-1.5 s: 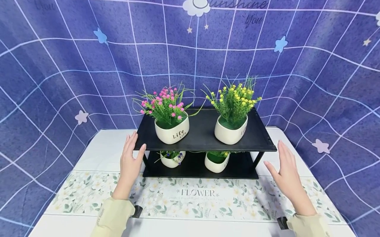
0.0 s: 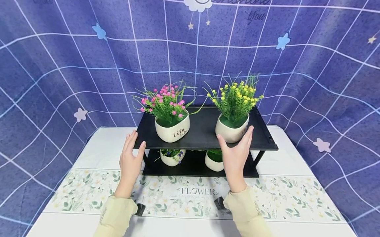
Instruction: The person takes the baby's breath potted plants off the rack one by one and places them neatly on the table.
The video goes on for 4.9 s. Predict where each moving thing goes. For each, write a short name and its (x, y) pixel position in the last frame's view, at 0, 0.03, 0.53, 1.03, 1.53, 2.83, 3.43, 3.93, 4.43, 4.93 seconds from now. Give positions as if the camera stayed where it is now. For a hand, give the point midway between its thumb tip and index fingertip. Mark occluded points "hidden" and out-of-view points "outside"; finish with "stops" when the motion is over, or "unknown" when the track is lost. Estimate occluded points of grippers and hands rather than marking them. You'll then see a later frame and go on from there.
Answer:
yellow baby's breath in white pot: (233, 117) (233, 117) (235, 114) (243, 112) (243, 113) (250, 120) (253, 128) (255, 135) (260, 147) (257, 163)
right hand: (232, 130) (231, 129) (234, 121) (248, 125) (243, 121) (249, 129) (252, 139) (258, 150) (269, 170) (265, 178)

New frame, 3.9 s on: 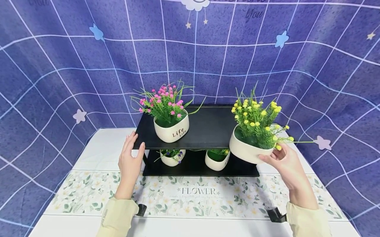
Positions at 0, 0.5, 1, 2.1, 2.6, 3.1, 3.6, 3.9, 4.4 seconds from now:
yellow baby's breath in white pot: (254, 134) (260, 146) (257, 161) (262, 181) (261, 186) (260, 187) stops
right hand: (258, 149) (269, 168) (265, 176) (271, 193) (272, 192) (269, 192) (271, 194) (271, 194) (277, 189)

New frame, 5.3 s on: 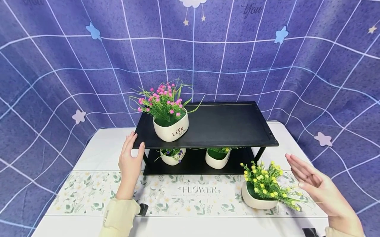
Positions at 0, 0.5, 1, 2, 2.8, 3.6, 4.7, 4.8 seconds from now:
right hand: (292, 170) (298, 154) (280, 139) (233, 100) (210, 97) (179, 113) (180, 116) (180, 116)

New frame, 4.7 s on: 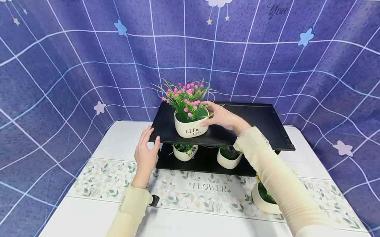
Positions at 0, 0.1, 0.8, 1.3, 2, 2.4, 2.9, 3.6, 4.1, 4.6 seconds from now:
pink baby's breath in white pot: (191, 113) (191, 112) (185, 118) (184, 135) (189, 151) (191, 160) (193, 170) (194, 175) (191, 178) (189, 178)
right hand: (196, 114) (196, 114) (192, 121) (192, 136) (197, 151) (200, 160) (202, 170) (200, 178) (196, 180) (193, 181)

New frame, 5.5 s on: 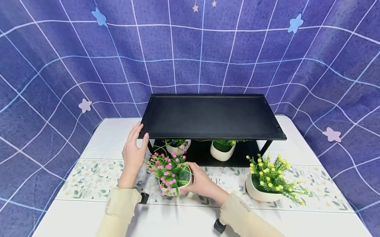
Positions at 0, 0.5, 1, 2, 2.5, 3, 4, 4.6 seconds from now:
pink baby's breath in white pot: (173, 176) (165, 177) (160, 175) stops
right hand: (177, 176) (168, 177) (164, 177) (168, 178) (177, 173) (191, 164) (223, 144) (273, 121)

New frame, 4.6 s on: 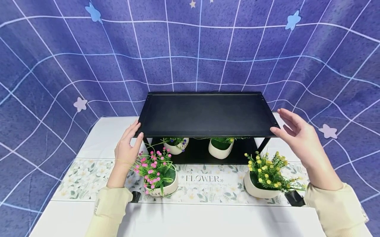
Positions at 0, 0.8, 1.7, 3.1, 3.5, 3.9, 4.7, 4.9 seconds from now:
left hand: (137, 127) (137, 128) (138, 127) (170, 150) (210, 168) (211, 161) (208, 152) (209, 150)

